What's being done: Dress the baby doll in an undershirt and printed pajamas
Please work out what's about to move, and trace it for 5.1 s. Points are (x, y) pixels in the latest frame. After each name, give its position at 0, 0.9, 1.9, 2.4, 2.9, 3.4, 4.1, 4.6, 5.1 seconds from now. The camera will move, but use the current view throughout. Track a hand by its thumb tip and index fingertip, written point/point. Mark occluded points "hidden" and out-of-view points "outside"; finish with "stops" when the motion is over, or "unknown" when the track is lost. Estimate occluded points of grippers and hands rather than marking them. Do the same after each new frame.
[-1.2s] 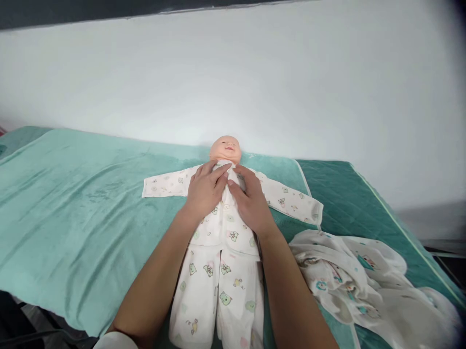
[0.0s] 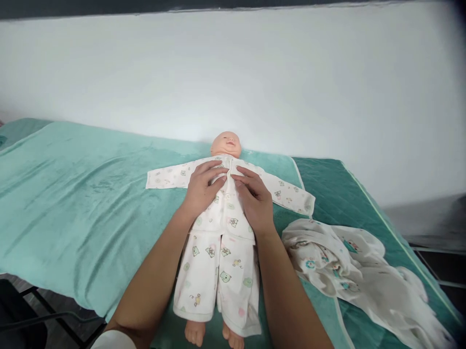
printed pajama shirt: (226, 198) (224, 198) (226, 196) (226, 197) (226, 196) (227, 196) (252, 186) (262, 189) (263, 209)
left hand: (224, 177)/(230, 172) (225, 177)/(230, 173) (230, 198)/(226, 198) (227, 198)/(225, 200) (228, 197)/(231, 197) (228, 191)/(222, 192) (203, 168)/(205, 164) (194, 166)/(197, 162) (193, 168)/(201, 161)
right hand: (239, 182)/(232, 178) (234, 186)/(227, 178) (231, 193)/(232, 197) (231, 197)/(232, 200) (230, 196)/(230, 201) (235, 187)/(238, 192) (250, 178)/(254, 168) (269, 170)/(259, 165) unknown

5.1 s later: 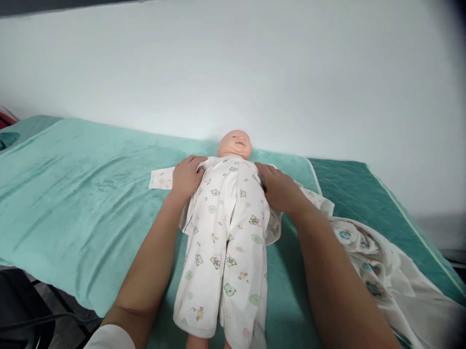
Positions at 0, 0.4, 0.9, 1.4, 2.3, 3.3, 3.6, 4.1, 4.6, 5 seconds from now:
baby doll: (232, 191) (232, 191) (229, 195) (230, 195) (236, 197) (246, 195) (242, 196) (229, 188) (224, 186) (214, 181)
printed pajama shirt: (273, 215) (276, 214) (276, 195) (187, 201) (191, 202) (297, 219) (296, 221) (299, 217) (300, 219) (290, 218)
left hand: (198, 168)/(207, 160) (186, 167)/(193, 161) (188, 165)/(193, 160) (184, 166)/(192, 160) (192, 172)/(197, 166) (217, 170)/(229, 162) (281, 184)/(278, 187) (271, 180)/(272, 176) (273, 184)/(275, 183) (257, 171)/(262, 168)

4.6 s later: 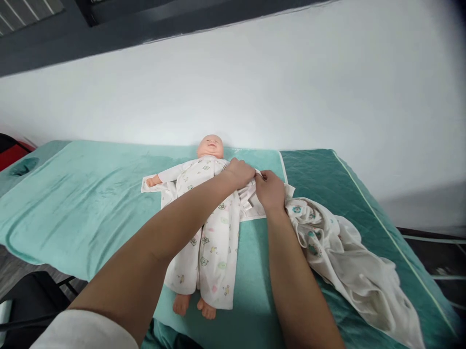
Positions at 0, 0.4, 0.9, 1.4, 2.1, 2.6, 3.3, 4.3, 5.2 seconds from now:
baby doll: (206, 184) (194, 181) (190, 185) (197, 189) (190, 191) stops
printed pajama shirt: (249, 202) (240, 201) (235, 201) stops
printed pajama pants: (205, 233) (205, 233) (205, 233) (205, 233) (196, 229) (195, 234) (195, 235) (196, 234) (195, 243)
left hand: (242, 178)/(246, 177) (225, 169)/(232, 165) (223, 170)/(231, 165) (219, 172)/(221, 169) (199, 171)/(195, 171) (206, 174)/(202, 179) (205, 176)/(200, 181) (191, 176)/(185, 186) (179, 201)/(178, 202)
right hand: (258, 174)/(255, 175) (263, 174)/(259, 174) (271, 174)/(271, 164) (232, 176)/(229, 165) (211, 186)/(217, 167) (206, 191)/(213, 174) (202, 192)/(210, 184) (214, 207)/(221, 202) (211, 220)/(212, 210)

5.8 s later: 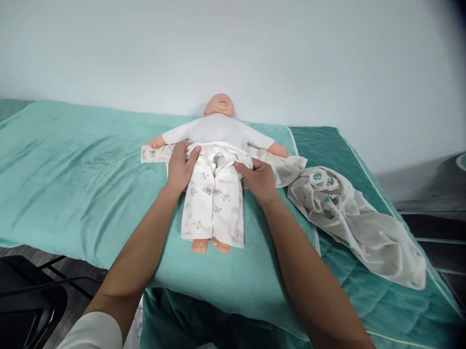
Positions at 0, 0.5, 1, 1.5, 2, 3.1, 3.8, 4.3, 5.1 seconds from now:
printed pajama pants: (214, 193) (215, 191) (214, 196) (215, 198) (216, 199) (207, 228) hidden hidden (245, 254)
left hand: (198, 148)/(193, 149) (200, 148)/(195, 152) (200, 167)/(194, 172) (199, 167)/(194, 176) (196, 192)/(192, 199) (185, 233)/(172, 242) unknown
right hand: (233, 164)/(236, 169) (236, 161)/(234, 163) (238, 164)/(239, 171) (231, 190)/(246, 203) (231, 194)/(245, 207) (215, 273)/(231, 261) unknown

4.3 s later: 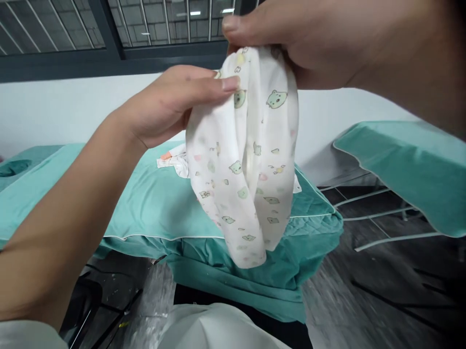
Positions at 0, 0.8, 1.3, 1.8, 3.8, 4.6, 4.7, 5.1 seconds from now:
baby doll: (204, 154) (204, 154) (206, 156) (207, 157) hidden (134, 157) stops
printed pajama shirt: (180, 162) (180, 162) (180, 162) (180, 162) (180, 162) (206, 139) (214, 139) (219, 146)
printed pajama pants: (245, 152) (223, 168) (202, 164) (181, 196) (189, 207) (206, 185) (202, 181) (209, 167)
left hand: (216, 86)/(222, 104) (199, 121)/(185, 124) unknown
right hand: (226, 31)/(233, 69) (248, 70)/(253, 127) (195, 116)/(198, 134) (191, 152)/(194, 141) (160, 141)/(165, 147) (206, 154)/(204, 159) (214, 157)/(210, 159) (212, 172)/(212, 163)

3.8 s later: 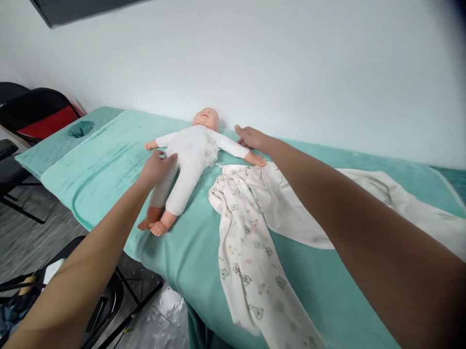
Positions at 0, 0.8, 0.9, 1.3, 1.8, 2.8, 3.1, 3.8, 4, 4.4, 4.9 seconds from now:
printed pajama shirt: (284, 206) outside outside outside (224, 314) (61, 299) (59, 300) hidden hidden hidden hidden
printed pajama pants: (250, 257) (339, 292) (329, 275) (366, 248) (199, 253) (59, 281) (55, 287) hidden hidden hidden hidden
white garment with teal prints: (400, 201) (400, 201) (400, 201) (400, 201) (400, 201) (400, 201) (400, 201) outside outside outside (463, 255)
mint green towel: (208, 213) (208, 213) (208, 213) (208, 213) (208, 213) (208, 213) (208, 213) (208, 213) (208, 213) (256, 237) (264, 232)
right hand: (234, 126)/(238, 136) outside/(443, 289) outside (425, 320)/(403, 258) outside (373, 325)/(352, 297) (375, 324)/(351, 292) outside outside outside (418, 250)/(435, 215)

